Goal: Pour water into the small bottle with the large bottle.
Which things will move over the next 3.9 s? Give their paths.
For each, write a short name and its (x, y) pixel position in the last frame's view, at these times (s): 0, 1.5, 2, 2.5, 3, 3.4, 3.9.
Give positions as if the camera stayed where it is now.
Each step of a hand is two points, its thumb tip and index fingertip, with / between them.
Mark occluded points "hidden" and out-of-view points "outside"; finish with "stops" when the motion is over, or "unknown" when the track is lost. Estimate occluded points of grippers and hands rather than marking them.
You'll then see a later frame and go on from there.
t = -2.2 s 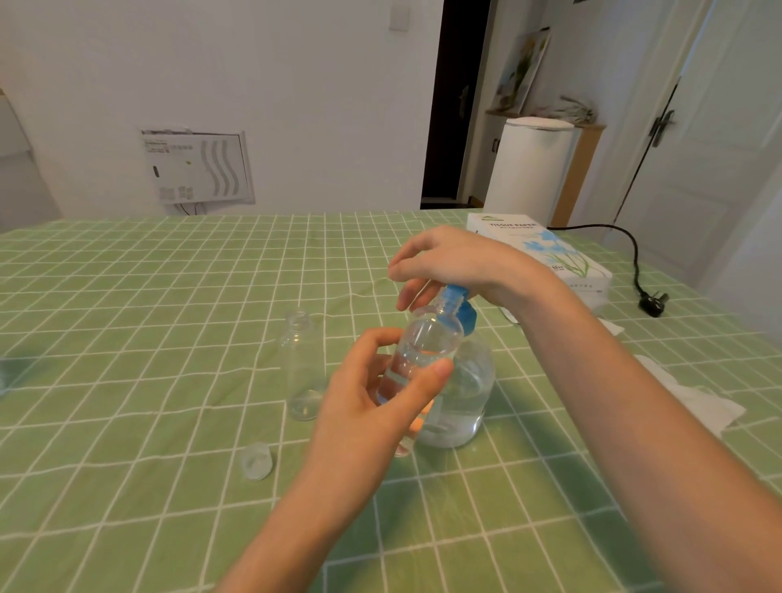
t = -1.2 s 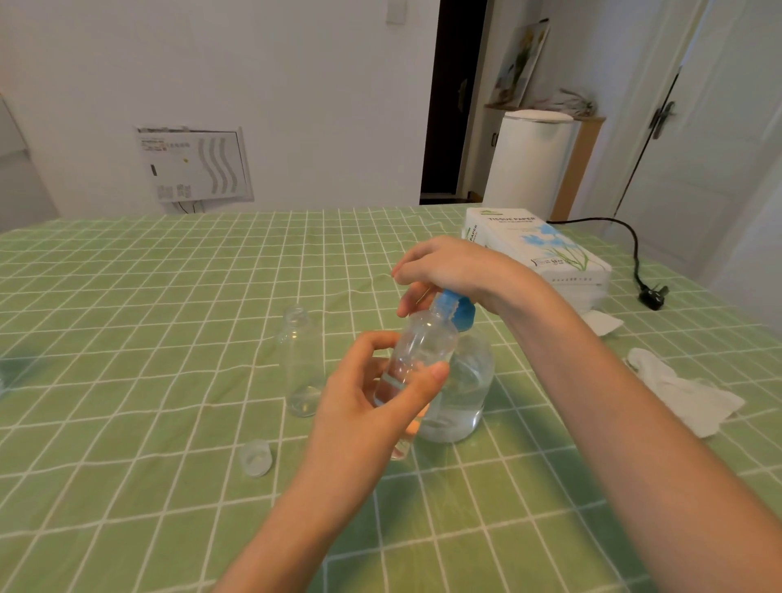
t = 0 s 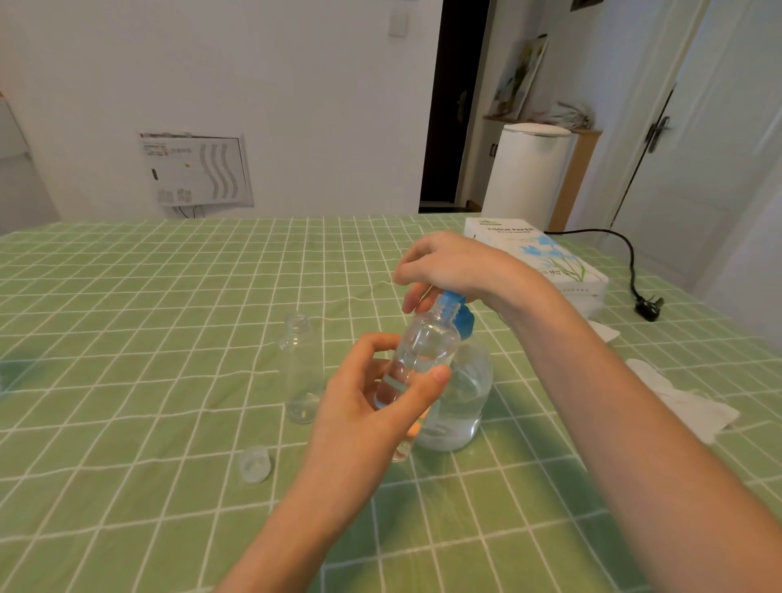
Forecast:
right hand: (388, 277)/(393, 276) (396, 274)/(403, 275) (393, 270)/(396, 276) (396, 288)/(399, 292) (394, 277)/(397, 279) (399, 271)/(400, 275) (401, 290)/(407, 286)

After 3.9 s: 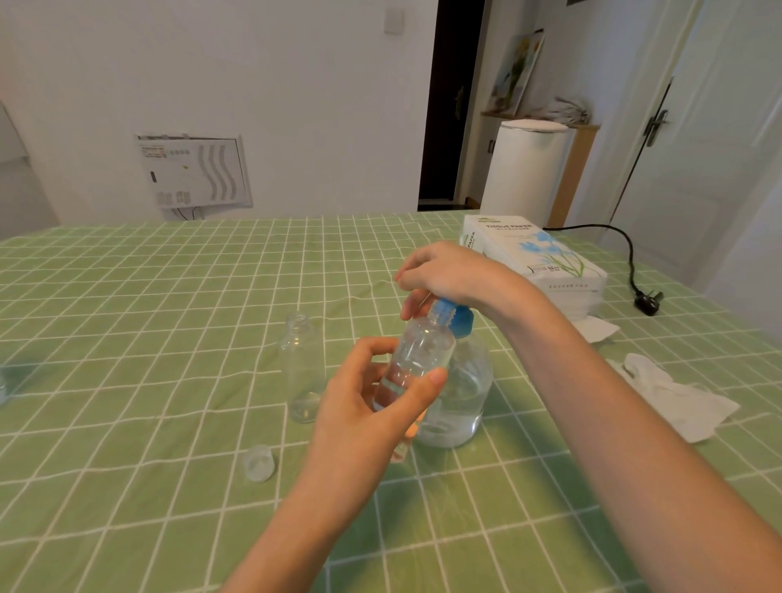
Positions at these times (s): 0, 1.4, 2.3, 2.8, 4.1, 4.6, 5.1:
small clear plastic bottle: (417, 362) (416, 363) (417, 360) (416, 362) (421, 356) (423, 365) (311, 388)
left hand: (448, 377)/(427, 355) (445, 377)/(427, 354) (452, 372)/(428, 351) (446, 378)/(427, 356) (455, 366)/(425, 332) (452, 364)/(425, 335) (341, 404)/(321, 338)
right hand: (400, 288)/(406, 284) (401, 282)/(391, 284) (403, 269)/(394, 274) (405, 282)/(389, 279) (405, 253)/(392, 265) (425, 257)/(412, 286) (441, 261)/(414, 328)

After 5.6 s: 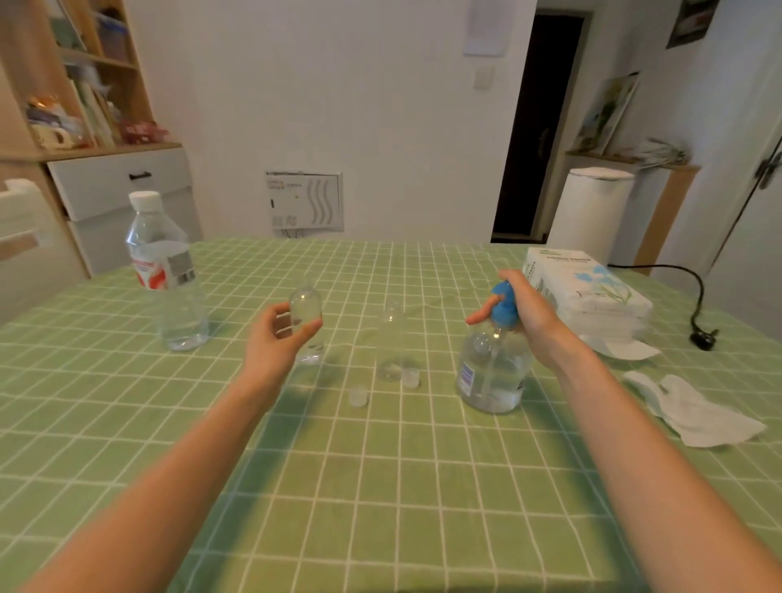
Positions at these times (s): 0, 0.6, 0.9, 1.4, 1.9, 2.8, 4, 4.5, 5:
small clear plastic bottle: (392, 341) (392, 341) (392, 341) (392, 334) (380, 314) (471, 322) (471, 331) stops
left hand: (319, 320)/(297, 305) (331, 334)/(306, 319) (337, 360)/(292, 339) (407, 328)/(362, 320) (404, 307)/(386, 296) (497, 321)/(496, 313) (495, 324)/(498, 320) (500, 318)/(500, 320) (498, 324)/(497, 326)
right hand: (498, 273)/(473, 314) (497, 274)/(474, 307) (500, 273)/(473, 309) (500, 272)/(473, 315) (501, 273)/(472, 320) (496, 273)/(481, 308) (462, 269)/(462, 308) (457, 261)/(464, 298) (456, 270)/(463, 304)

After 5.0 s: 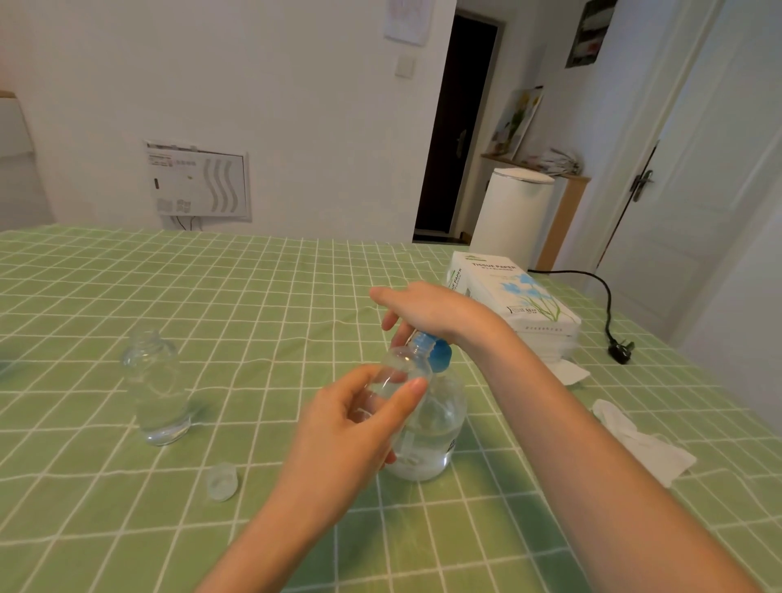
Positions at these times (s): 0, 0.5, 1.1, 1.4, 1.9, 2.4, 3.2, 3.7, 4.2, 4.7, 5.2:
left hand: (426, 387)/(423, 378) (432, 392)/(427, 379) (429, 384)/(428, 371) (430, 387)/(426, 377) (429, 386)/(427, 374) (429, 381)/(425, 366) (430, 384)/(423, 371) (435, 393)/(420, 378) (437, 391)/(417, 366) (431, 397)/(412, 382) (438, 396)/(418, 375)
right hand: (370, 286)/(379, 329) (368, 291)/(380, 332) (367, 283)/(382, 321) (367, 286)/(386, 308) (367, 287)/(382, 321) (366, 274)/(384, 303) (367, 275)/(385, 307) (367, 283)/(379, 323) (367, 276)/(380, 311) (366, 286)/(378, 331) (367, 276)/(378, 326)

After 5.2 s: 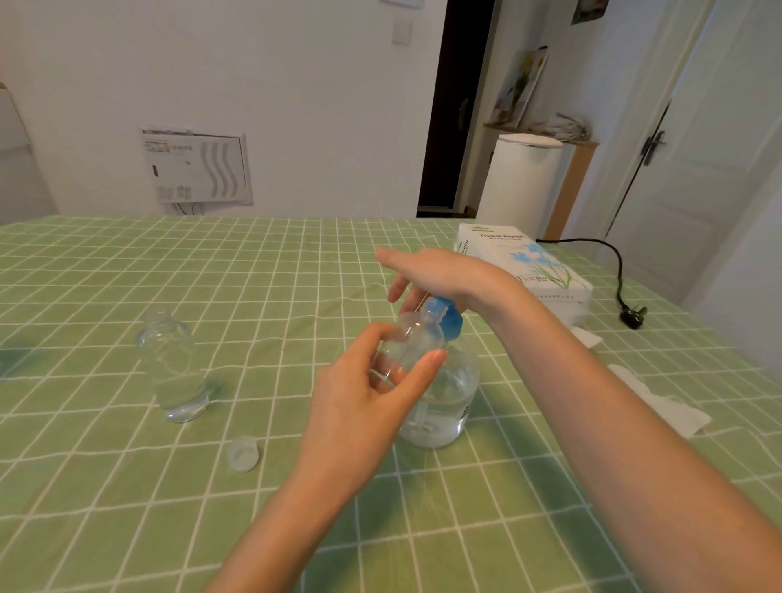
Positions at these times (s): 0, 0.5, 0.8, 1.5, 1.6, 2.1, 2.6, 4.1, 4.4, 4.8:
left hand: (452, 361)/(430, 343) (452, 351)/(431, 330) (449, 347)/(427, 330) (440, 360)/(426, 347) (439, 360)/(425, 347) (441, 357)/(430, 344) (445, 352)/(429, 338) (440, 349)/(424, 334) (440, 355)/(425, 340) (438, 356)/(421, 339)
right hand: (374, 249)/(387, 300) (382, 234)/(387, 277) (395, 240)/(394, 289) (396, 273)/(396, 300) (393, 273)/(394, 300) (395, 275)/(397, 291) (393, 266)/(397, 283) (390, 275)/(397, 281) (391, 290)/(396, 294) (385, 287)/(392, 289)

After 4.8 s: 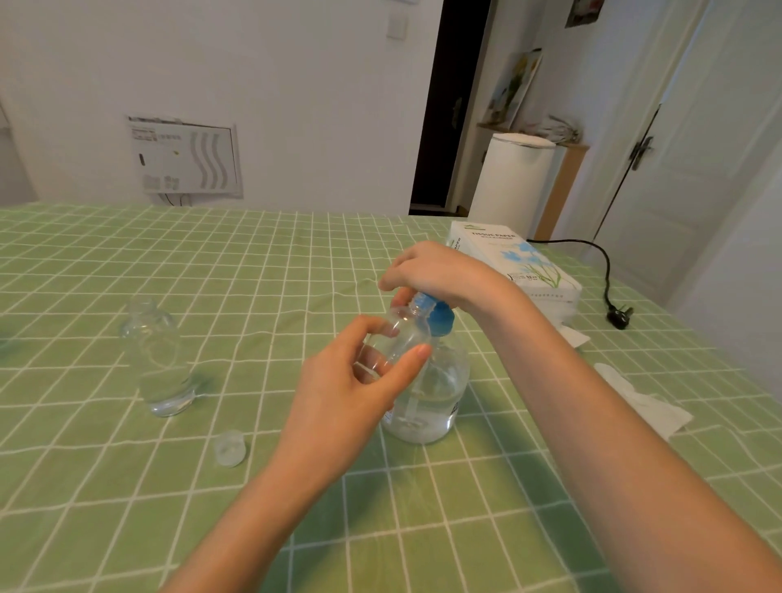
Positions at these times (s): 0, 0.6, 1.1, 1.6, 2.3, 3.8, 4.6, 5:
right hand: (377, 282)/(384, 284) (376, 289)/(379, 289) (381, 274)/(387, 274) (384, 273)/(390, 275) (385, 273)/(390, 278) (377, 278)/(384, 294) (381, 286)/(381, 303) (388, 235)/(392, 276)

